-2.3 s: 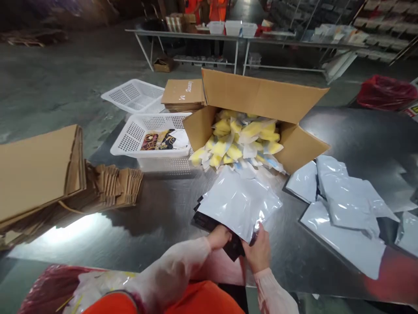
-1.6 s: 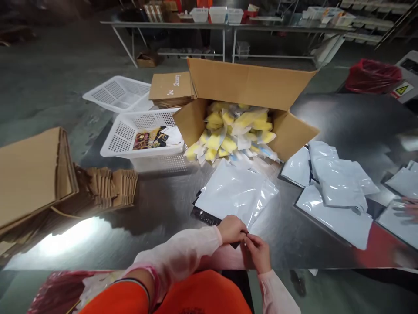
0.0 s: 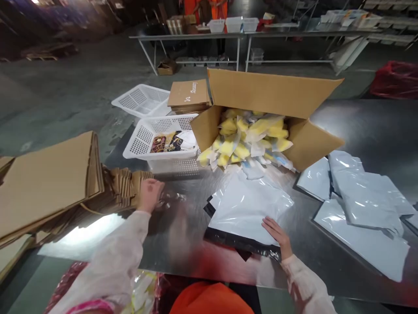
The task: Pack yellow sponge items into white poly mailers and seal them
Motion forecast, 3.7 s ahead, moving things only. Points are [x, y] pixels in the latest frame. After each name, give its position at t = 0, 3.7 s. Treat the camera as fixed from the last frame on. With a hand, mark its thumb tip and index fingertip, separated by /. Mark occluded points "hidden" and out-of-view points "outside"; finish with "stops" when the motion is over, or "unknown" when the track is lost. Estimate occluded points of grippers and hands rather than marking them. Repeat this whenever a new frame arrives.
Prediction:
white poly mailer: [244, 214] [379, 204]
left hand: [164, 182]/[159, 185] [237, 151]/[233, 143]
right hand: [270, 234]/[261, 225] [277, 208]/[284, 205]

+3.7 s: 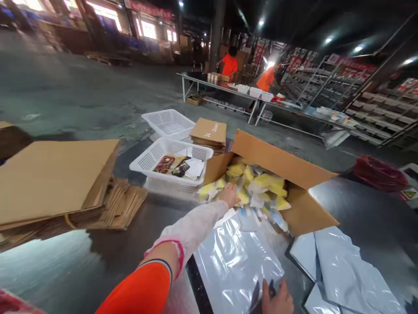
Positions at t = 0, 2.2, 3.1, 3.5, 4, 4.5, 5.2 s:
white poly mailer: [236, 266] [244, 274] [251, 296] [247, 289] [246, 288] [253, 303] [265, 285]
left hand: [237, 199]/[235, 190] outside outside outside [179, 232]/[175, 239] [210, 285]/[223, 292] [226, 256]/[220, 261]
right hand: [264, 279]/[272, 278] outside outside outside outside outside [276, 308]/outside

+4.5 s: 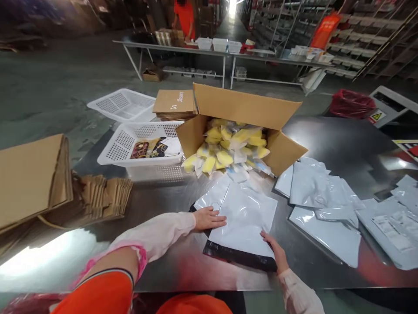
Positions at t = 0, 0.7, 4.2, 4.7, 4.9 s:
white poly mailer: [244, 222] [256, 209] [354, 197] stops
white poly mailer: hidden [225, 233] [230, 207] [235, 212] [232, 213]
left hand: [214, 226]/[225, 227] [223, 204]/[220, 209] [228, 226]/[225, 231] unknown
right hand: [267, 245]/[261, 239] [269, 224]/[266, 233] [235, 240]/[230, 233] [242, 244]/[237, 240] [242, 252]/[249, 250]

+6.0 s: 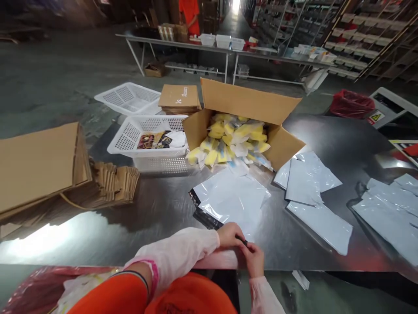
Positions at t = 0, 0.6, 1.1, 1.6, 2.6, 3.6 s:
white poly mailer: [233, 203] [232, 202] [230, 203] [234, 203] [237, 197] [241, 193]
left hand: [244, 246]/[247, 244] [243, 244]/[245, 242] [240, 236]/[242, 240] unknown
right hand: [239, 243]/[241, 249] [240, 242]/[238, 246] [242, 238]/[246, 237] [251, 228]/[247, 224] [256, 213]/[251, 218] [255, 192]/[261, 189]

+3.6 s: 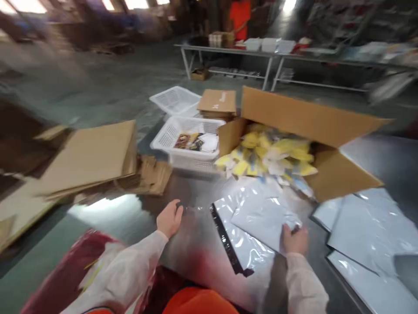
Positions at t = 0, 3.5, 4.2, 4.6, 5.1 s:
white poly mailer: [266, 218] [362, 233] stops
white poly mailer: [242, 240] [258, 220] [258, 220] [259, 216] [261, 220]
left hand: [181, 206]/[180, 200] [264, 260]/[264, 266] [256, 256]/[259, 262] [210, 205]/[209, 211] [237, 213]/[241, 212]
right hand: [286, 224]/[294, 222] [258, 265]/[257, 279] [257, 270]/[260, 270] [274, 247]/[267, 246] [277, 252]/[272, 251]

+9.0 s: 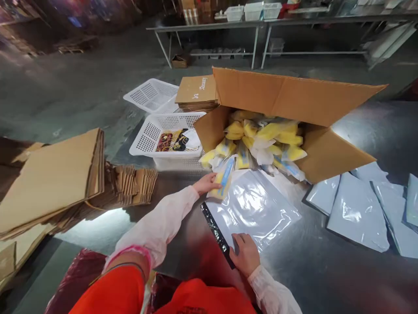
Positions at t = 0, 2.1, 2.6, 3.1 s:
white poly mailer: [248, 212] [219, 225] [224, 222] [229, 219]
right hand: [234, 246]/[232, 236] [237, 264]/[244, 249] [256, 201]/[258, 210] [224, 271]/[226, 282]

